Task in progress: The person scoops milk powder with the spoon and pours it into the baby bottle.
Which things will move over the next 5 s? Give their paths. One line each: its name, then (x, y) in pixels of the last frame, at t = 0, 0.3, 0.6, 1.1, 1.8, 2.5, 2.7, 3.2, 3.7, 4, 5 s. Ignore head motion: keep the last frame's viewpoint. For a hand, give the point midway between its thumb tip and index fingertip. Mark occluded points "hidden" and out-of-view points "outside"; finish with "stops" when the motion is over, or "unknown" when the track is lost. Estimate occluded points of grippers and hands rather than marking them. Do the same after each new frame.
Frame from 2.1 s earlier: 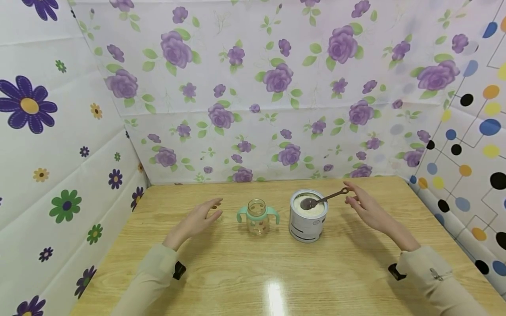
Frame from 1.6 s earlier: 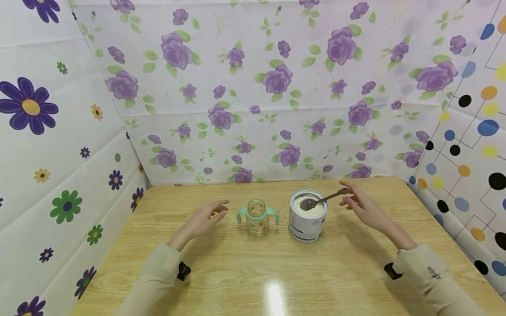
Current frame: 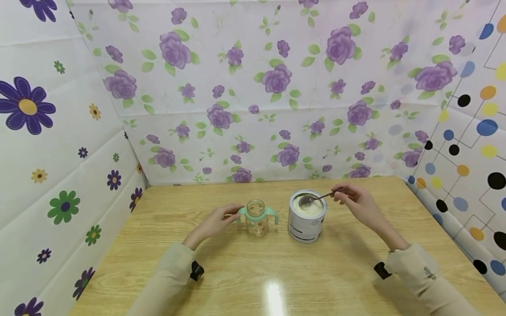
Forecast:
dark brown spoon: (321, 197) (323, 196) (321, 199) (321, 200) (319, 197) (322, 195) (323, 195) (323, 193) (318, 191) (313, 191) (305, 191)
right hand: (329, 190) (330, 190) (327, 192) (328, 190) (330, 188) (334, 184) (334, 186) (334, 185) (329, 183) (326, 182) (316, 182)

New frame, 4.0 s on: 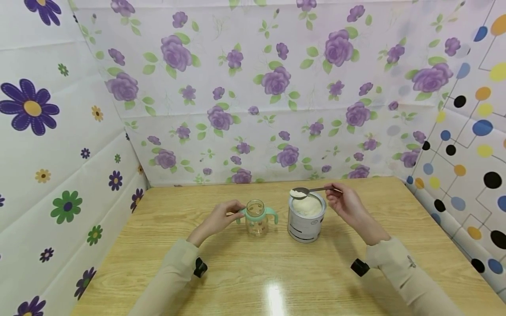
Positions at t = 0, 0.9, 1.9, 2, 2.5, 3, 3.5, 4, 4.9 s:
dark brown spoon: (312, 190) (304, 190) (296, 190) (295, 190) (291, 191) (287, 192) (283, 192) (280, 192) (274, 193)
right hand: (324, 182) (315, 182) (307, 181) (306, 182) (303, 182) (297, 182) (294, 183) (290, 183) (283, 184)

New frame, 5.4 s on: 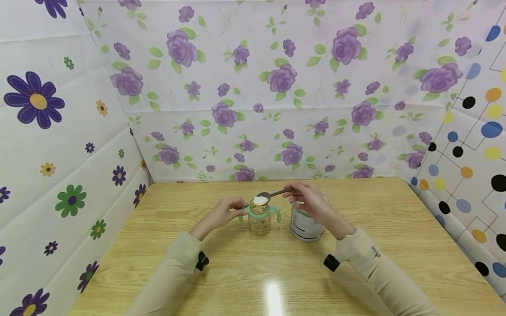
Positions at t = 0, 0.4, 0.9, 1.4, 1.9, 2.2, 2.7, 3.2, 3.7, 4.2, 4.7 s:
dark brown spoon: (276, 194) (275, 195) (274, 195) (273, 199) (273, 207) (274, 208) (279, 200) (284, 196) (293, 193) (299, 191) (305, 189)
right hand: (283, 184) (280, 184) (276, 187) (270, 197) (265, 207) (266, 208) (277, 198) (287, 191) (299, 186) (308, 182) (314, 179)

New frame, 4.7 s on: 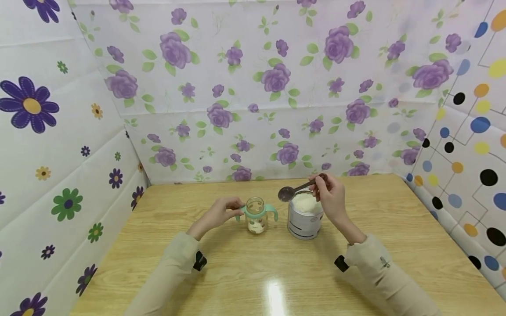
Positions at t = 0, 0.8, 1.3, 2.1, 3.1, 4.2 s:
dark brown spoon: (300, 188) (309, 187) (310, 187) (312, 189) (309, 195) (318, 191)
right hand: (309, 178) (316, 177) (317, 177) (315, 182) (312, 186) (327, 183)

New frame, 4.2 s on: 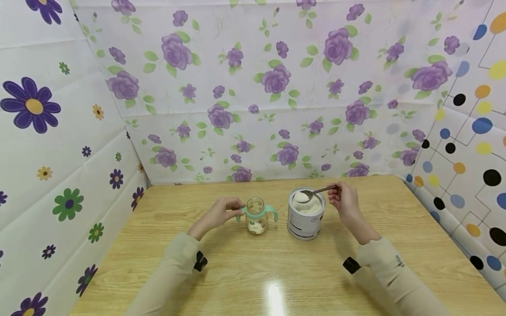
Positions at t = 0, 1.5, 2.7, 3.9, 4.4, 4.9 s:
dark brown spoon: (318, 191) (313, 186) (304, 184) (294, 187) (290, 188) (286, 188)
right hand: (327, 183) (323, 179) (314, 178) (304, 179) (299, 179) (295, 179)

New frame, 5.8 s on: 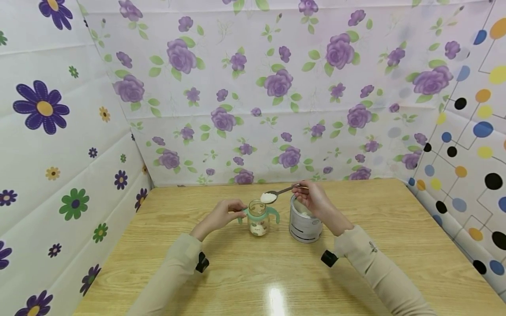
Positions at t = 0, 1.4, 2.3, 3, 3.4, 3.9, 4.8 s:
dark brown spoon: (283, 191) (275, 194) (273, 194) (269, 198) (269, 203) (270, 211) (273, 200)
right hand: (292, 182) (284, 184) (279, 184) (270, 191) (263, 201) (262, 213) (272, 197)

